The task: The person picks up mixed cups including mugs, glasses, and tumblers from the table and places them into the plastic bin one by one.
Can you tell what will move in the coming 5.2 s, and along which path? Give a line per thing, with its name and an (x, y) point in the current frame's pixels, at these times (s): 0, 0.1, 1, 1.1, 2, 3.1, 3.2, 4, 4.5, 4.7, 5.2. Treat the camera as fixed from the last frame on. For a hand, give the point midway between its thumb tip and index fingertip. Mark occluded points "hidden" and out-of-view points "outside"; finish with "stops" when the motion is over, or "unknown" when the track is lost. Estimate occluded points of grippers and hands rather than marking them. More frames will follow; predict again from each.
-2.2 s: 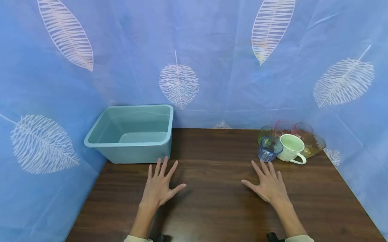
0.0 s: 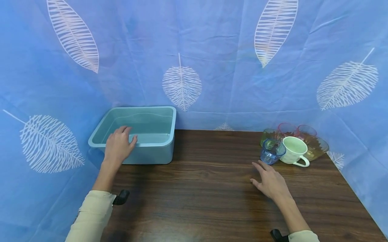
teal plastic bin: (136, 134) (136, 134) (136, 134) (136, 134) (136, 134) (139, 134) (139, 134) (143, 137) (145, 139) stops
left hand: (137, 133) (136, 133) (112, 130) (111, 130) (111, 127) (106, 126) (106, 126) (109, 126) (112, 129) stops
right hand: (257, 172) (256, 172) (264, 169) (264, 169) (263, 170) (263, 171) (263, 171) (263, 170) (264, 170) (266, 170) (270, 169)

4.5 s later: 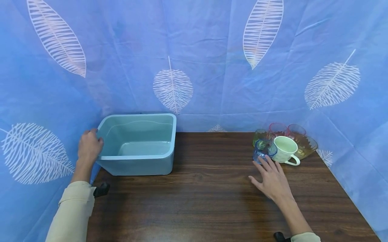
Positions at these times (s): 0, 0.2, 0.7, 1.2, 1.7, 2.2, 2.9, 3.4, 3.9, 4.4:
teal plastic bin: (136, 144) (137, 145) (138, 145) (140, 146) (142, 147) (143, 147) (146, 148) (149, 150) (152, 151) (155, 152)
left hand: (102, 134) (102, 134) (103, 134) (107, 135) (108, 137) (109, 135) (111, 135) (113, 136) (117, 137) (120, 138)
right hand: (256, 170) (258, 170) (263, 169) (266, 168) (270, 166) (272, 164) (272, 164) stops

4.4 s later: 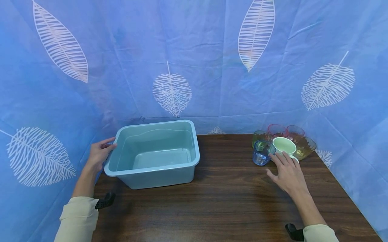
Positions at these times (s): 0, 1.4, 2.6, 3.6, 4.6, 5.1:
teal plastic bin: (155, 154) (160, 157) (168, 162) (176, 166) (186, 168) (191, 170)
left hand: (120, 140) (126, 145) (131, 149) (139, 150) (148, 151) (152, 153)
right hand: (273, 163) (275, 161) (278, 157) (282, 156) stops

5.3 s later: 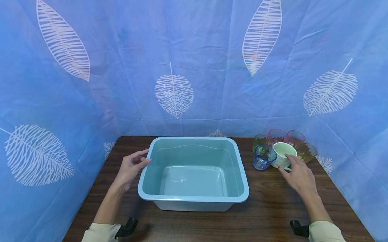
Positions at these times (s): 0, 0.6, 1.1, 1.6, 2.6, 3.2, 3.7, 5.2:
teal plastic bin: (193, 173) (201, 177) (208, 179) (214, 181) (218, 181) stops
pale green mug: (284, 155) (284, 155) (284, 155) (284, 155) (284, 155) (284, 155) (283, 155) (292, 154)
left hand: (154, 155) (161, 157) (166, 159) (171, 161) (174, 162) stops
right hand: (287, 161) (292, 159) (295, 159) (300, 159) (305, 163) (299, 165) (301, 165) (313, 165)

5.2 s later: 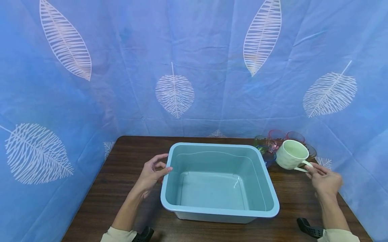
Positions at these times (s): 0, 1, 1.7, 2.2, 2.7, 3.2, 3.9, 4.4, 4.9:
pale green mug: (292, 155) (296, 149) (295, 142) (291, 139) (285, 137) (276, 137) (264, 139) (250, 143) (236, 144)
right hand: (313, 165) (318, 158) (319, 151) (319, 148) (314, 145) (305, 144) (293, 143) (278, 144) (262, 142)

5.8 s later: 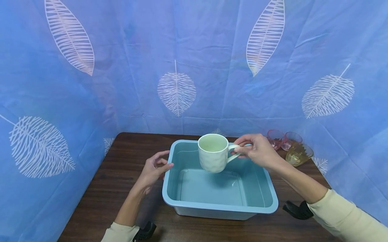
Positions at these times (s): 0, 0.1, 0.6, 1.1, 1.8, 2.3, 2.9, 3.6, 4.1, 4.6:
pale green mug: (213, 153) (211, 153) (202, 155) (198, 156) (195, 159) (193, 162) (189, 167) (189, 170) (200, 173) (200, 173)
right hand: (239, 149) (236, 150) (226, 151) (221, 152) (216, 154) (213, 159) (209, 164) (208, 167) (209, 156) (220, 151)

